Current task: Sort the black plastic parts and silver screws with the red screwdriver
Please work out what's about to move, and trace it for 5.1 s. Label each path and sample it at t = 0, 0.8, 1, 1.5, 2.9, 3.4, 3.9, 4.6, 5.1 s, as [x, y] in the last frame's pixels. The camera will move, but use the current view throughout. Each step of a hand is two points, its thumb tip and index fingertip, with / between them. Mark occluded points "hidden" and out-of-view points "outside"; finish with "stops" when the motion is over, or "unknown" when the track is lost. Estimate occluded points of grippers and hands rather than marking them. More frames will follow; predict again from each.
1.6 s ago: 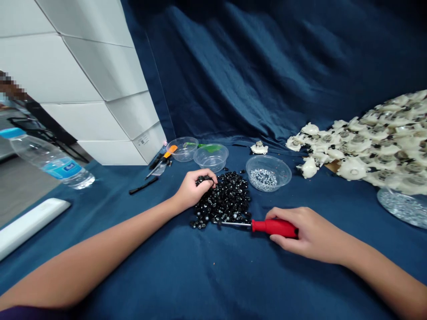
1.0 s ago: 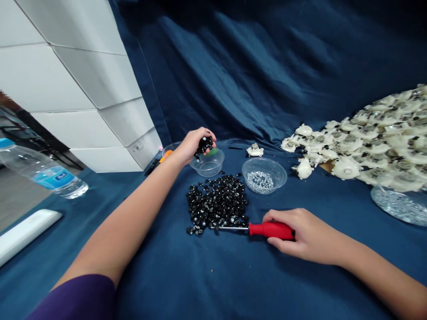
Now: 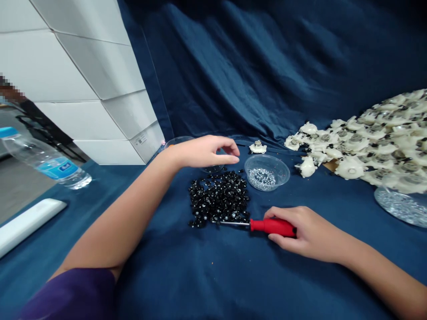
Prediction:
red-handled screwdriver: [264, 226] [267, 227] [265, 228] [263, 227] [264, 224] [263, 219] [265, 216] [263, 213] [279, 208]
pile of black plastic parts: [220, 197] [235, 198] [233, 198] [232, 200] [230, 201] [230, 204] [230, 202] [229, 211] [229, 212]
left hand: [237, 164]/[239, 160] [244, 217]/[249, 178] [243, 215]/[247, 177] [240, 216]/[250, 188] [238, 213]/[242, 200] [238, 224]/[246, 199] [240, 213]/[243, 200] [241, 203]/[240, 199] [241, 199]/[239, 199]
right hand: [274, 237]/[266, 230] [277, 239]/[269, 231] [274, 238]/[267, 230] [273, 238]/[265, 230] [271, 231]/[268, 229] [271, 227]/[267, 225] [271, 222]/[268, 222] [268, 220]/[265, 218] [289, 217]/[285, 213]

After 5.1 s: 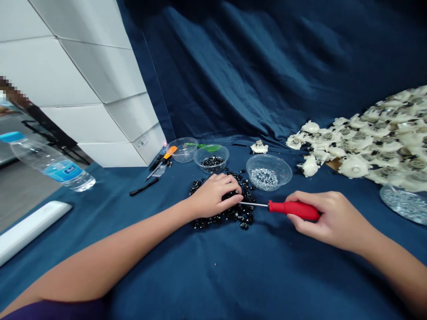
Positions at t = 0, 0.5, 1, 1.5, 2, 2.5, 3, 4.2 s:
red-handled screwdriver: [282, 207] [294, 202] [267, 209] [266, 208] [268, 207] [269, 206] [275, 206] [277, 204]
pile of black plastic parts: [231, 212] [231, 212] [231, 202] [230, 201] [230, 202] [230, 200] [230, 200] [221, 206]
left hand: [243, 199]/[241, 198] [241, 200]/[237, 196] [243, 216]/[246, 197] [241, 210]/[240, 198] [236, 208]/[238, 199] [237, 207]/[239, 198] [240, 208]/[243, 196] [239, 199]/[240, 195]
right hand: [292, 216]/[287, 212] [301, 201]/[299, 200] [271, 208]/[270, 213] [271, 206]/[268, 211] [275, 202]/[272, 209] [277, 200]/[274, 209] [282, 198]/[282, 208] [284, 193]/[297, 210]

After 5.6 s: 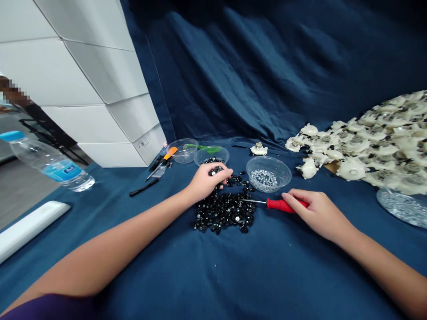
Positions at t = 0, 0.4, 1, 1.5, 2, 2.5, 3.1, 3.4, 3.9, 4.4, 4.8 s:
red-handled screwdriver: [276, 204] [274, 205] [273, 205] [273, 205] [275, 204] [275, 204] [274, 204] [274, 205] [273, 205] [286, 198] [295, 197]
handful of black plastic parts: [216, 172] [201, 151] [212, 149] [215, 159] hidden hidden hidden hidden hidden hidden hidden
left hand: [234, 170]/[229, 178] [208, 133]/[209, 144] [225, 148]/[221, 153] [226, 158]/[225, 157] [206, 190]/[208, 180] [223, 235]/[222, 185] [224, 224]/[218, 184] [225, 229]/[221, 184] [228, 231]/[223, 194] [227, 227]/[221, 199] [228, 227]/[221, 200]
right hand: [282, 196]/[296, 212] [280, 196]/[293, 212] [279, 197]/[292, 212] [279, 196]/[293, 212] [281, 197]/[293, 213] [281, 197]/[291, 213] [280, 197]/[291, 213] [280, 197]/[292, 214] [279, 198]/[291, 214] [296, 189]/[303, 203] [306, 184]/[312, 197]

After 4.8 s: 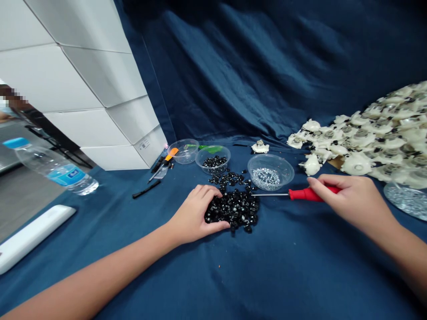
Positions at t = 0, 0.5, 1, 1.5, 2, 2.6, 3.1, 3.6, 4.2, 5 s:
red-handled screwdriver: [299, 195] [292, 208] [270, 215] [266, 212] [266, 214] [269, 203] [277, 195] [275, 199] [272, 200] [260, 220]
left hand: [231, 227]/[223, 200] [231, 228]/[229, 197] [230, 230]/[232, 196] [226, 223]/[231, 199] [224, 222]/[228, 203] [224, 221]/[224, 195] [224, 224]/[226, 191] [228, 238]/[225, 186] [229, 237]/[222, 183] [225, 227]/[229, 198]
right hand: [309, 182]/[316, 194] [296, 193]/[316, 208] [274, 222]/[276, 216] [270, 219]/[271, 212] [270, 220]/[270, 216] [273, 210]/[274, 205] [280, 202]/[284, 198] [278, 206]/[279, 201] [275, 207]/[276, 203] [267, 230]/[264, 222]

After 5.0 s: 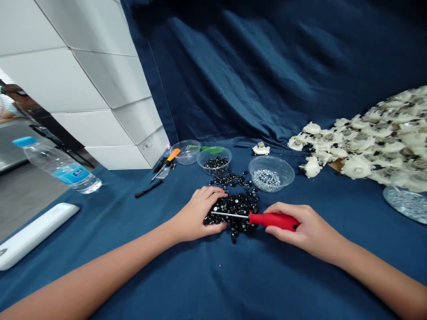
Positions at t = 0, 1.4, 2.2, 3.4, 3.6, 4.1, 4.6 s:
red-handled screwdriver: [261, 220] [265, 229] stops
handful of black plastic parts: hidden [213, 213] [213, 187] [212, 144] [212, 145] [215, 162] hidden
left hand: [226, 225]/[231, 198] [220, 218]/[222, 208] [221, 193]/[218, 192] [224, 147]/[217, 150] [225, 149]/[219, 152] [226, 157]/[222, 157] [248, 209]/[250, 202]
right hand: [268, 228]/[265, 221] [273, 236]/[272, 231] [273, 236]/[273, 231] [273, 236]/[272, 230] [273, 235]/[272, 231] [273, 236]/[272, 231] [274, 240]/[273, 233]

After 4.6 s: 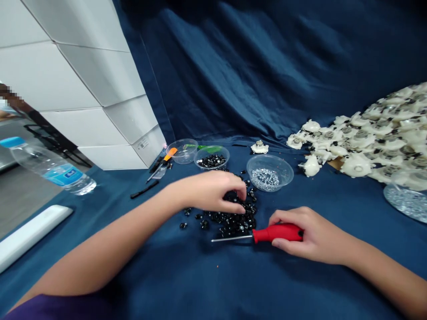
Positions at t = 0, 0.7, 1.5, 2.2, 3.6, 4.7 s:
red-handled screwdriver: [265, 235] [264, 247] stops
pile of black plastic parts: [235, 219] [239, 218] [238, 208] [240, 206] [239, 217] [241, 210]
left hand: [246, 213]/[248, 205] [252, 228]/[247, 219] [249, 219]/[245, 201] [249, 214]/[246, 201] [246, 224]/[240, 215] [242, 214]/[235, 215]
right hand: [273, 245]/[272, 237] [273, 252]/[273, 245] stops

